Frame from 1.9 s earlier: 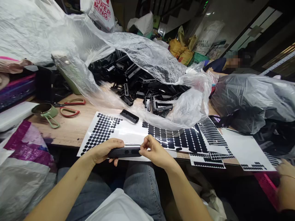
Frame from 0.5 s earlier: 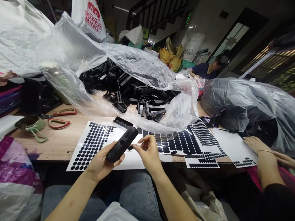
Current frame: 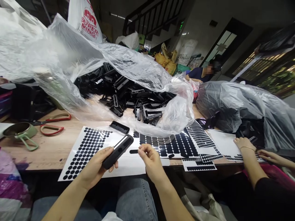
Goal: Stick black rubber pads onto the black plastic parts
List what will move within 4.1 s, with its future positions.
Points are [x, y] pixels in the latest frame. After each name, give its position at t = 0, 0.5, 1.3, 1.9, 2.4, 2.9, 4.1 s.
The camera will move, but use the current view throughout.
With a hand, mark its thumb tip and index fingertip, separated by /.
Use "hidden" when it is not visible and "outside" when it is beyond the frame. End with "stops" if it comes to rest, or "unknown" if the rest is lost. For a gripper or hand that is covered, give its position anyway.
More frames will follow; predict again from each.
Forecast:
black plastic part: [118, 152] [122, 161] [124, 164] [75, 176] hidden hidden hidden
black plastic part: [120, 127] [120, 127] [120, 127] [120, 127] [120, 127] [90, 127] [100, 156]
oblong black rubber pad: [134, 152] [137, 158] [137, 160] hidden hidden hidden hidden
left hand: [114, 147]/[119, 154] [123, 152]/[123, 162] [125, 155]/[124, 165] [67, 170]/[64, 179] [90, 135]/[93, 132] [90, 126]/[90, 128] [105, 146]/[103, 150]
right hand: [139, 148]/[141, 151] [139, 154]/[144, 157] [140, 156]/[142, 160] [120, 157]/[125, 155] [126, 160]/[128, 164] [104, 145]/[103, 146] [112, 146]/[112, 147]

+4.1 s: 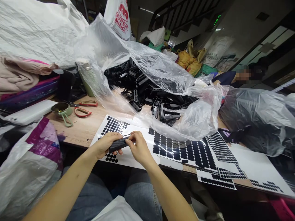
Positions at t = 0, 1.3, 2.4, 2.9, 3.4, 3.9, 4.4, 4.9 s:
black plastic part: [120, 144] [130, 151] [108, 153] hidden hidden hidden hidden hidden
black plastic part: [136, 106] [136, 106] [136, 106] [136, 106] [118, 106] [104, 130] [108, 139] [115, 142]
left hand: [126, 136]/[123, 139] [134, 143]/[131, 148] [103, 147]/[100, 151] [132, 108]/[131, 110] [116, 105]/[117, 108] [96, 129]/[99, 126] [104, 134]/[107, 132] [113, 136]/[116, 134]
right hand: [131, 137]/[131, 138] [145, 146]/[146, 150] [135, 147]/[142, 142] [140, 147]/[141, 149] [123, 132]/[123, 132] [122, 133]/[122, 133] [122, 133]/[121, 137] [124, 138]/[122, 141]

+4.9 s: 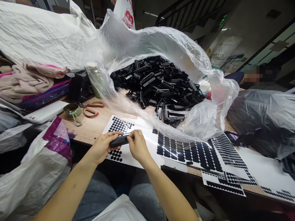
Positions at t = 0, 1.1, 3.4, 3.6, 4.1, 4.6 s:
black plastic part: [121, 141] [135, 143] hidden hidden hidden hidden
black plastic part: hidden [145, 102] [140, 94] [135, 95] [114, 130] [113, 131]
left hand: [119, 135]/[122, 133] [131, 138]/[133, 136] [146, 102]/[144, 95] [136, 102]/[133, 93] [111, 131]/[114, 127] [109, 131]/[113, 130]
right hand: [129, 137]/[128, 140] [151, 139]/[152, 141] [158, 149]/[157, 150] [144, 141]/[143, 138] [134, 123]/[132, 123] [132, 124]/[132, 125]

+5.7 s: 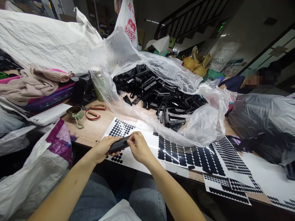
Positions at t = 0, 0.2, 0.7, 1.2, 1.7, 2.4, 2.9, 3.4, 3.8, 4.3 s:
black plastic part: [120, 145] [123, 146] [134, 147] [135, 148] [133, 148] [135, 151] [137, 150] [142, 146] stops
left hand: [122, 137]/[125, 142] [126, 138]/[128, 145] [134, 140]/[135, 148] [135, 141]/[135, 148] [133, 141]/[134, 149] [135, 145]/[135, 153] [136, 144]/[139, 148] [141, 149]/[144, 141] stops
right hand: [129, 141]/[129, 143] [132, 142]/[132, 145] [145, 139]/[146, 139] [158, 134]/[158, 134] [152, 142]/[152, 144] [149, 148]/[150, 152] [149, 147]/[155, 146] [135, 128]/[133, 129] [134, 127]/[134, 129] [152, 144]/[153, 146]

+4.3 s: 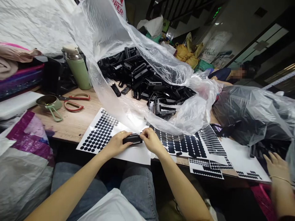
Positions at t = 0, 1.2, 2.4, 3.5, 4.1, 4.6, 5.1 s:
left hand: [132, 142]/[134, 133] [128, 141]/[137, 137] [124, 146]/[132, 138] [126, 143]/[134, 140] stops
right hand: [142, 135]/[142, 138] [138, 129]/[135, 127] unknown

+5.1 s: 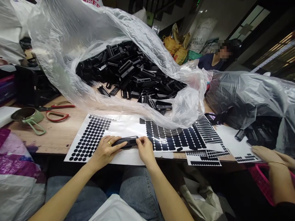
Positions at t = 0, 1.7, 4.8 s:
black plastic part: [103, 91] [103, 87] [122, 144]
left hand: [119, 147]/[127, 143] [107, 86]/[106, 89] [117, 149]/[116, 141]
right hand: [138, 139]/[138, 141] [121, 139]/[119, 139] [137, 132]/[143, 128]

